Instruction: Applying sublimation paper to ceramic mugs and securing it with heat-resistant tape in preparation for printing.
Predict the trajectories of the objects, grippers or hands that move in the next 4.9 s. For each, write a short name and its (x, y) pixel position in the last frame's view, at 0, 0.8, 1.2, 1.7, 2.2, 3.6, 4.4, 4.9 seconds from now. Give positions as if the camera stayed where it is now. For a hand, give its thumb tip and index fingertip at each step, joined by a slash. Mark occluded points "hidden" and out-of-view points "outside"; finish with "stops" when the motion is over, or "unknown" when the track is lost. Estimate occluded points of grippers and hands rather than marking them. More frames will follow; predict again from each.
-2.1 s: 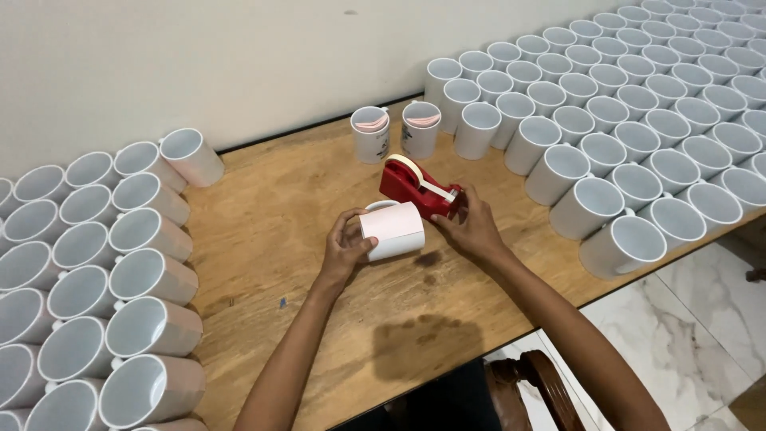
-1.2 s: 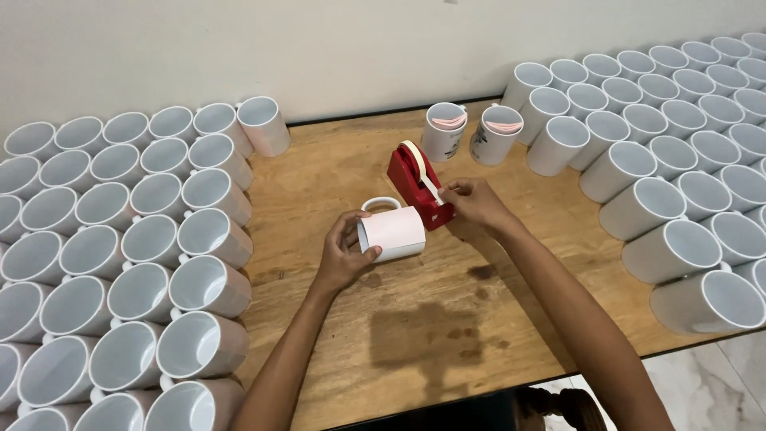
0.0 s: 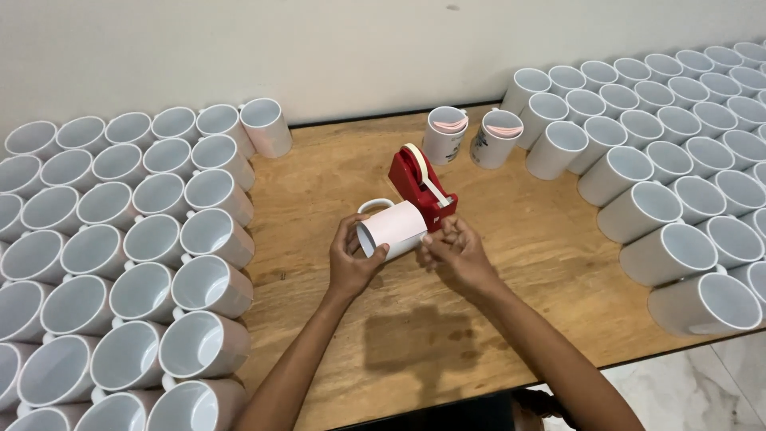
white ceramic mug: (393, 230) (393, 231) (396, 235) (408, 236) (412, 237) (415, 246) (396, 258) (402, 268)
left hand: (387, 245)/(366, 215) (391, 249)/(368, 219) (385, 247)/(367, 218) (398, 257)/(376, 227) (404, 261)/(379, 233) (407, 278)/(388, 234) (369, 240)/(378, 226) (380, 248)/(390, 236)
right hand: (424, 239)/(443, 233) (404, 245)/(436, 261) (405, 244)/(434, 228) (414, 248)/(450, 212) (431, 249)/(450, 214) (439, 224)/(421, 217) (414, 238)/(405, 232) (445, 195)/(443, 194)

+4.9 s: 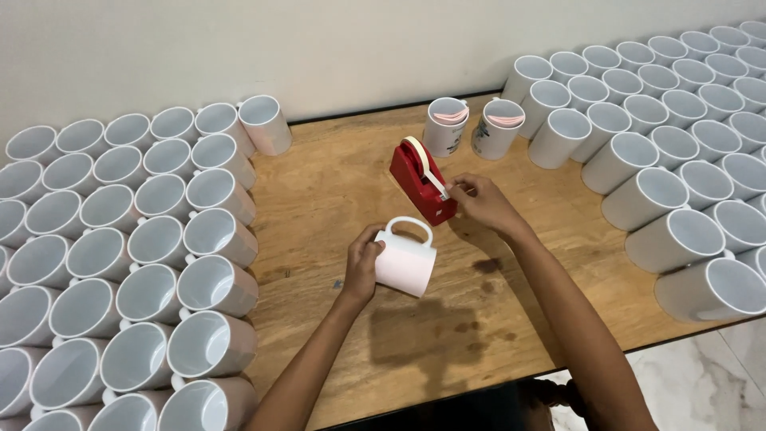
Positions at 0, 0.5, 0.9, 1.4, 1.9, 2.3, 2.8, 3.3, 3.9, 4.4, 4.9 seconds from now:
white ceramic mug: (405, 262) (409, 268) (409, 268) (401, 295) stops
left hand: (382, 243)/(391, 230) (389, 247)/(398, 232) (391, 245)/(400, 233) (396, 260)/(411, 254) (399, 260)/(417, 251) (398, 260)/(416, 250) (398, 261)/(412, 258) stops
right hand: (445, 187)/(444, 186) (452, 185)/(451, 189) (454, 203)/(464, 187) (416, 273)/(412, 255) (404, 280)/(410, 274) (403, 280)/(419, 275) (405, 281)/(421, 272) (407, 280)/(407, 270) (389, 282)/(409, 268) (404, 274)/(409, 267) (404, 274)/(409, 268)

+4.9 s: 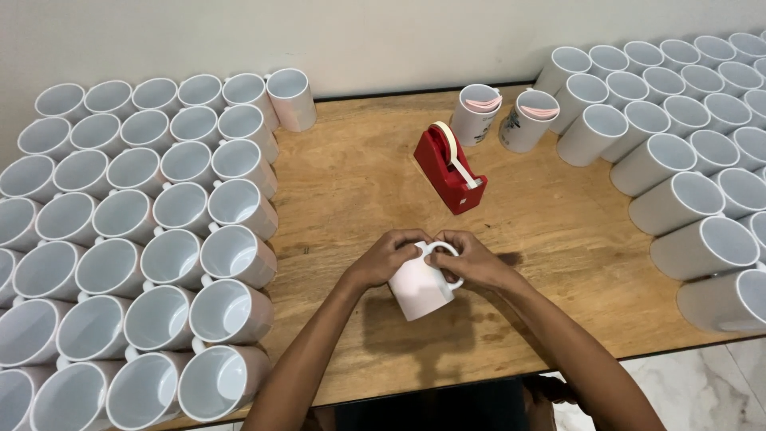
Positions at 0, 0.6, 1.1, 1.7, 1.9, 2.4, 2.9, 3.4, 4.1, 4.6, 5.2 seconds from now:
white ceramic mug: (421, 284) (423, 274) (431, 237) (436, 227) (444, 203) (495, 174) (488, 196) (422, 272) (423, 271) (421, 245) (430, 244)
pink sublimation paper sheet: hidden hidden hidden hidden hidden hidden (545, 110) (469, 269) (437, 258) (428, 228) (432, 225)
left hand: (422, 250)/(435, 251) (417, 247)/(431, 236) (399, 225)/(413, 189) (411, 204)/(414, 190) (419, 182)/(424, 167) (475, 151)/(482, 130) (466, 170)/(477, 149) (416, 239)/(433, 218) (424, 231)/(430, 224) (399, 217)/(402, 213) (412, 218)/(406, 211)
right hand: (426, 261)/(431, 256) (423, 248)/(427, 246) (443, 251)/(441, 213) (451, 271)/(453, 197) (513, 159)/(512, 145) (542, 120)/(538, 116) (558, 103)/(557, 103) (454, 242)/(442, 238) (429, 248)/(424, 234) (441, 236)/(437, 227) (451, 222)/(446, 220)

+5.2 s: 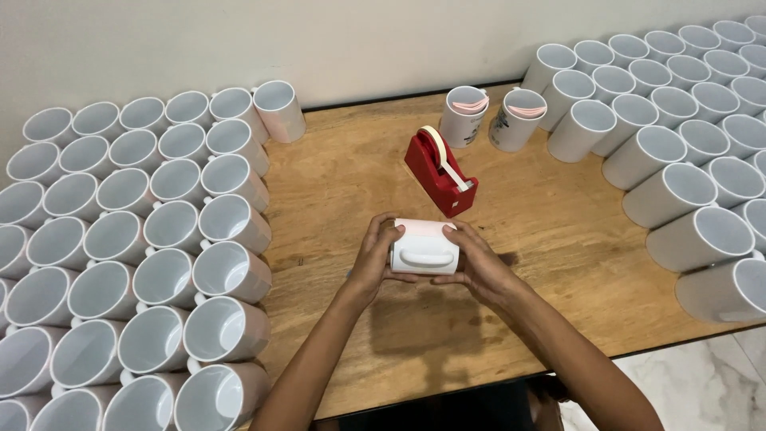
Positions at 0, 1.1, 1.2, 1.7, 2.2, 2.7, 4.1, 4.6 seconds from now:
left hand: (403, 224)/(398, 216) (407, 227)/(402, 217) (407, 228)/(406, 222) (412, 230)/(410, 216) (415, 238)/(414, 215) (412, 240)/(412, 215) (411, 243)/(400, 214) (420, 248)/(401, 217)
right hand: (443, 225)/(439, 223) (446, 230)/(437, 222) (447, 229)/(437, 223) (449, 229)/(443, 219) (451, 237)/(447, 217) (447, 242)/(446, 217) (469, 200)/(482, 185) (448, 235)/(468, 226)

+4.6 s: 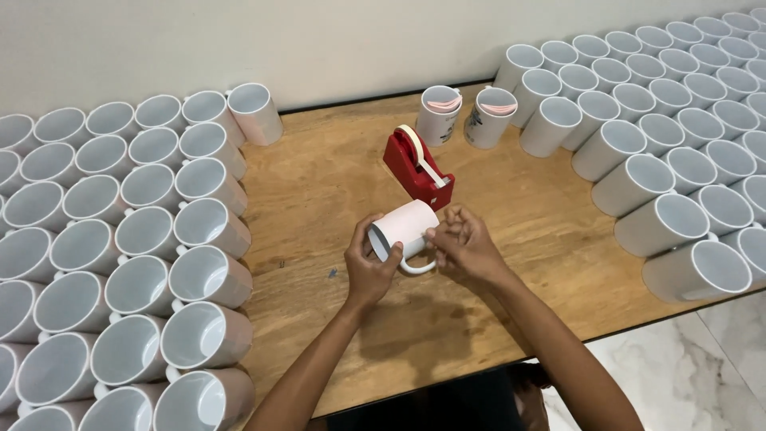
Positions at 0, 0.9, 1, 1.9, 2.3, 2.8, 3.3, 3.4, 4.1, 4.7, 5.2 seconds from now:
white ceramic mug: (403, 231) (404, 230) (405, 231) (414, 237) (408, 227) (411, 228) (411, 229) (415, 228) (412, 236) (415, 244) (413, 247)
pink sublimation paper sheet: (405, 221) (405, 223) (406, 223) (412, 228) (406, 220) (408, 222) (410, 223) (412, 222) (413, 229) (416, 238) (416, 243)
left hand: (402, 244)/(382, 214) (400, 243)/(382, 214) (399, 242)/(381, 214) (400, 248)/(386, 219) (398, 247)/(375, 222) (404, 252)/(378, 225) (405, 251)/(380, 224) (407, 251)/(381, 223) (400, 242)/(390, 210) (400, 248)/(395, 213) (398, 239)/(399, 215)
right hand: (428, 230)/(448, 221) (424, 246)/(452, 237) (423, 248)/(451, 231) (410, 237)/(435, 200) (421, 240)/(446, 200) (429, 240)/(450, 203) (432, 235)/(447, 207) (435, 236)/(447, 205) (426, 265)/(422, 198) (446, 219)/(439, 206) (438, 220)/(416, 228)

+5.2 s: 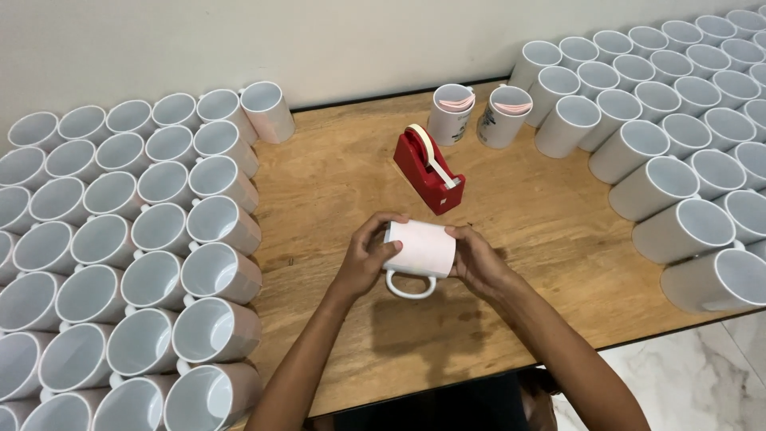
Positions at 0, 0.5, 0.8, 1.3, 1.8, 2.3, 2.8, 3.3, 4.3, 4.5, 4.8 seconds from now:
white ceramic mug: (420, 250) (414, 246) (415, 243) (415, 250) (415, 252) (408, 265) (403, 279) stops
pink sublimation paper sheet: (423, 247) (415, 246) (416, 243) (416, 249) (416, 252) (409, 265) (403, 279) stops
left hand: (404, 242)/(406, 217) (400, 215)/(402, 210) (405, 210)/(408, 205) (415, 217)/(420, 214) (413, 221)/(418, 218) (413, 230)/(421, 230) (415, 246)/(425, 247) (412, 247)/(425, 246) (412, 248)/(421, 248) (413, 250)/(423, 252) (411, 250)/(426, 244)
right hand: (446, 224)/(424, 230) (438, 231)/(424, 226) (441, 224)/(425, 225) (446, 177)/(447, 178) (455, 187)/(467, 172) (461, 206)/(467, 178) (411, 264)/(422, 241) (410, 269)/(422, 252) (413, 266)/(434, 255) (402, 269)/(435, 258) (397, 265)/(433, 261)

